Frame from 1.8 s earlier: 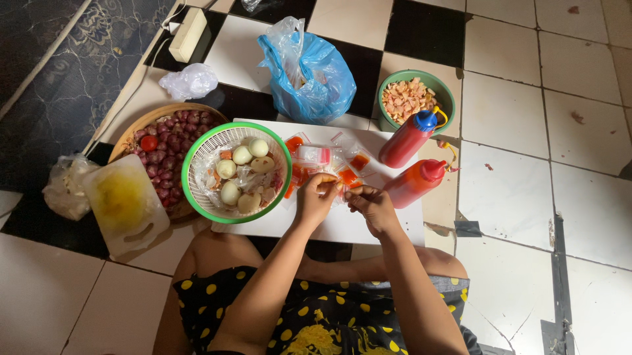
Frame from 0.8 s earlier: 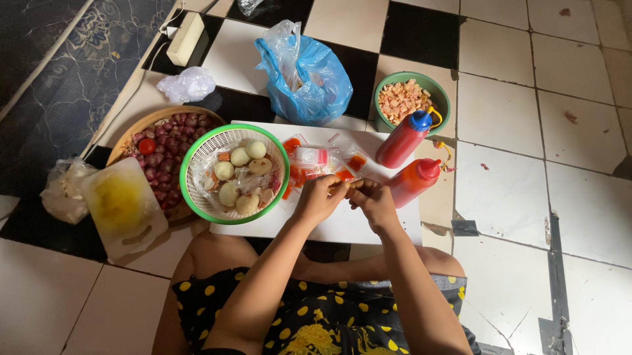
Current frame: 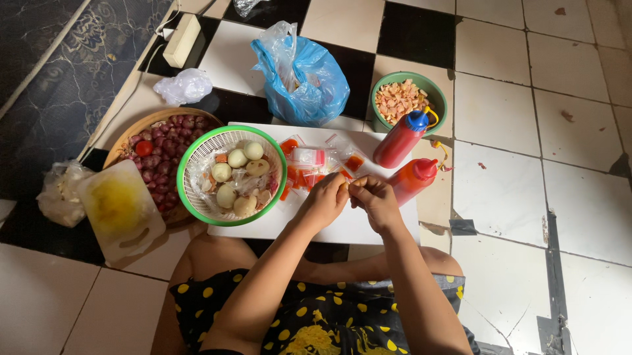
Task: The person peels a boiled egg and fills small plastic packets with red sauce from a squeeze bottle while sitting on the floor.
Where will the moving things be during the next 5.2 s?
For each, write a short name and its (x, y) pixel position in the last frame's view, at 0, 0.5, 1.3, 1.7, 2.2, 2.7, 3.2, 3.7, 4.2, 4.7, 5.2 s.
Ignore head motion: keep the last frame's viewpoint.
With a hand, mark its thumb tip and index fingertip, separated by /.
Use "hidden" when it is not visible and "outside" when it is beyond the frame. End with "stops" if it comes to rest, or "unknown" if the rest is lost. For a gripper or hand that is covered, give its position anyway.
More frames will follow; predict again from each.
red-capped sauce squeeze bottle: (409, 181) (409, 181) (409, 181) (409, 181) (409, 181) (409, 181) (409, 181) (409, 181) (409, 181) (407, 182) (423, 175)
left hand: (344, 187)/(342, 189) (341, 189)/(342, 190) (354, 193)/(351, 173) (347, 187)/(343, 178) (352, 195)/(352, 171) (348, 191)/(347, 171) (346, 188)/(344, 170) (348, 190)/(348, 175) (363, 194)/(359, 174) (361, 197)/(358, 174) (352, 193)/(343, 176)
right hand: (347, 186)/(351, 189) (357, 185)/(358, 185) (353, 183)/(357, 183) (355, 183)/(360, 183) (353, 186)/(355, 184) (355, 177)/(358, 175) (343, 187)/(342, 185) (349, 187)/(348, 189) (432, 195)/(382, 189) (421, 181)/(396, 178) (440, 172)/(428, 165)

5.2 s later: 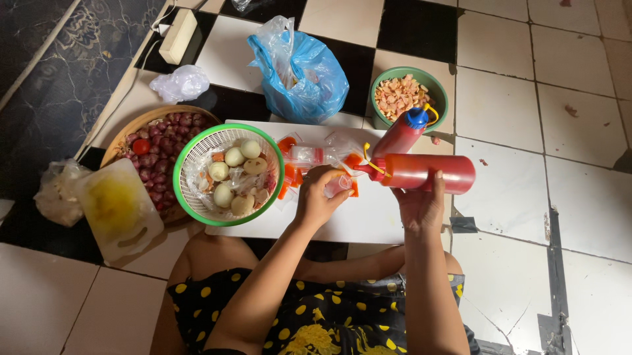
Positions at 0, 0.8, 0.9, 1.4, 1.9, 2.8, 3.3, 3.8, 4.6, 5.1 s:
red-capped sauce squeeze bottle: (423, 174) (413, 169) (413, 169) (414, 169) (414, 167) (412, 167) (413, 166) (420, 166) (404, 180) (433, 171)
left hand: (351, 192)/(342, 174) (351, 189)/(341, 174) (352, 190)/(340, 174) (353, 194)/(343, 177) (355, 193)/(345, 177) (356, 191)/(341, 171) (355, 189)/(341, 171) (351, 188)/(336, 171) (329, 196)/(339, 174) (345, 186)/(337, 166)
right hand: (440, 170)/(428, 163) (414, 167)/(450, 154) (411, 168)/(451, 155) (409, 166)/(452, 152) (411, 161)/(454, 149) (403, 164)/(453, 147) (403, 162)/(452, 147) (411, 161)/(459, 151) (433, 170)/(406, 172) (438, 159)/(465, 159)

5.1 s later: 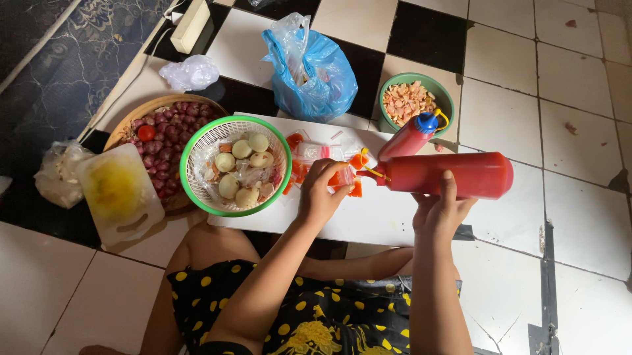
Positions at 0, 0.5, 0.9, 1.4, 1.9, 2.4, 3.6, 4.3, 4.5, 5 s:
red-capped sauce squeeze bottle: (443, 176) (433, 171) (433, 170) (437, 172) (411, 184) (417, 188) stops
small clear plastic zip packet: (341, 178) (341, 183) (341, 183) (341, 182) (348, 180) (351, 180) (355, 186) stops
left hand: (352, 186)/(346, 165) (357, 190)/(347, 170) (358, 191)/(348, 169) (358, 191)/(347, 170) (361, 189)/(352, 167) (364, 190)/(357, 167) (350, 177)/(351, 172) (352, 177)/(347, 179) (356, 180)/(350, 181) (350, 178)/(344, 182)
right hand: (449, 164)/(474, 166) (423, 162)/(473, 161) (424, 163)/(470, 163) (432, 159)/(476, 163) (436, 175)/(415, 176) (427, 192)/(396, 188) (368, 177)/(370, 176) (357, 185)/(360, 184) stops

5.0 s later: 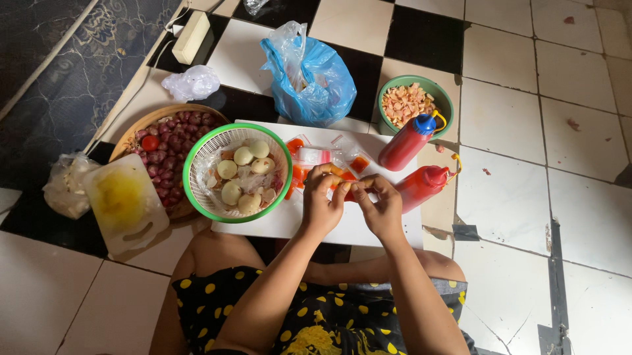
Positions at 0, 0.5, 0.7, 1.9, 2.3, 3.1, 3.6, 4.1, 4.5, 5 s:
small clear plastic zip packet: hidden hidden hidden hidden hidden hidden (359, 184) (343, 186) (355, 185) (353, 194)
left hand: (347, 182)/(342, 186) (354, 187)/(347, 188) (355, 189)/(348, 190) (348, 192)/(344, 194) (346, 189)/(344, 190) (314, 180)/(298, 162) (335, 193)/(326, 177) (338, 179)/(335, 179) (327, 176)/(325, 174) (355, 190)/(350, 188)
right hand: (354, 185)/(357, 186) (356, 186)/(357, 191) (353, 187)/(354, 193) (356, 174)/(355, 183) (342, 188)/(345, 187) (354, 192)/(350, 176) (355, 186)/(356, 184) (344, 189)/(346, 190) (354, 188)/(360, 190) (345, 198)/(350, 199)

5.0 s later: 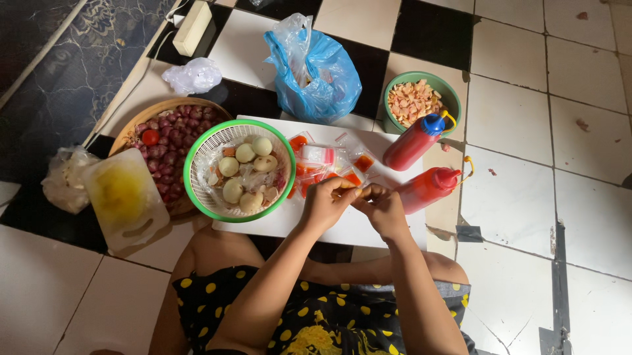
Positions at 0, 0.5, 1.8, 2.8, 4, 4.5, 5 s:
small clear plastic zip packet: (357, 194) (352, 193) (355, 194) (359, 188) (354, 189) (369, 194) (379, 193)
left hand: (359, 191)/(354, 188) (351, 190)/(351, 184) (350, 193)/(345, 199) (363, 197)/(361, 176) (363, 200)/(360, 180) (375, 199)/(376, 182) (392, 204)/(388, 177)
right hand: (348, 199)/(354, 199) (350, 197)/(354, 197) (354, 193)/(356, 194) (363, 186)/(365, 183) (365, 193)/(367, 191) (376, 197)/(375, 188) (441, 211)/(412, 216)

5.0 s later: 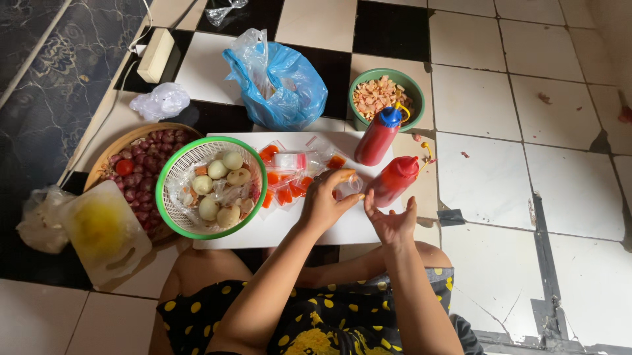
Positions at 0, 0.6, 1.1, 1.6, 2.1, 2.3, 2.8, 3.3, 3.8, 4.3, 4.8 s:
red-capped sauce squeeze bottle: (393, 181) (387, 182) (397, 154) (378, 153) (369, 157) (368, 158) (382, 158) (382, 155) (380, 154) (366, 153) (367, 153)
small clear plastic zip packet: (348, 188) (335, 187) (317, 189) (312, 189) (313, 191) (314, 191) (324, 197) (318, 193) (315, 191) (311, 190) (307, 187)
left hand: (361, 198)/(354, 172) (346, 197)/(335, 171) (329, 195)/(321, 176) (321, 195)/(310, 179) (327, 195)/(316, 180) (332, 195)/(319, 178) (317, 196)/(326, 178) (335, 210)/(324, 184) (334, 198)/(320, 178) (340, 199)/(325, 179) (331, 195)/(314, 172)
right hand: (413, 198)/(389, 208) (409, 178)/(386, 182) (413, 148)/(413, 140) (378, 155)/(427, 140) (367, 159)/(425, 138) (363, 161)/(425, 139) (383, 162)/(433, 141) (382, 160)/(435, 137) (380, 158)/(430, 136) (370, 154)/(419, 131) (374, 150)/(413, 129)

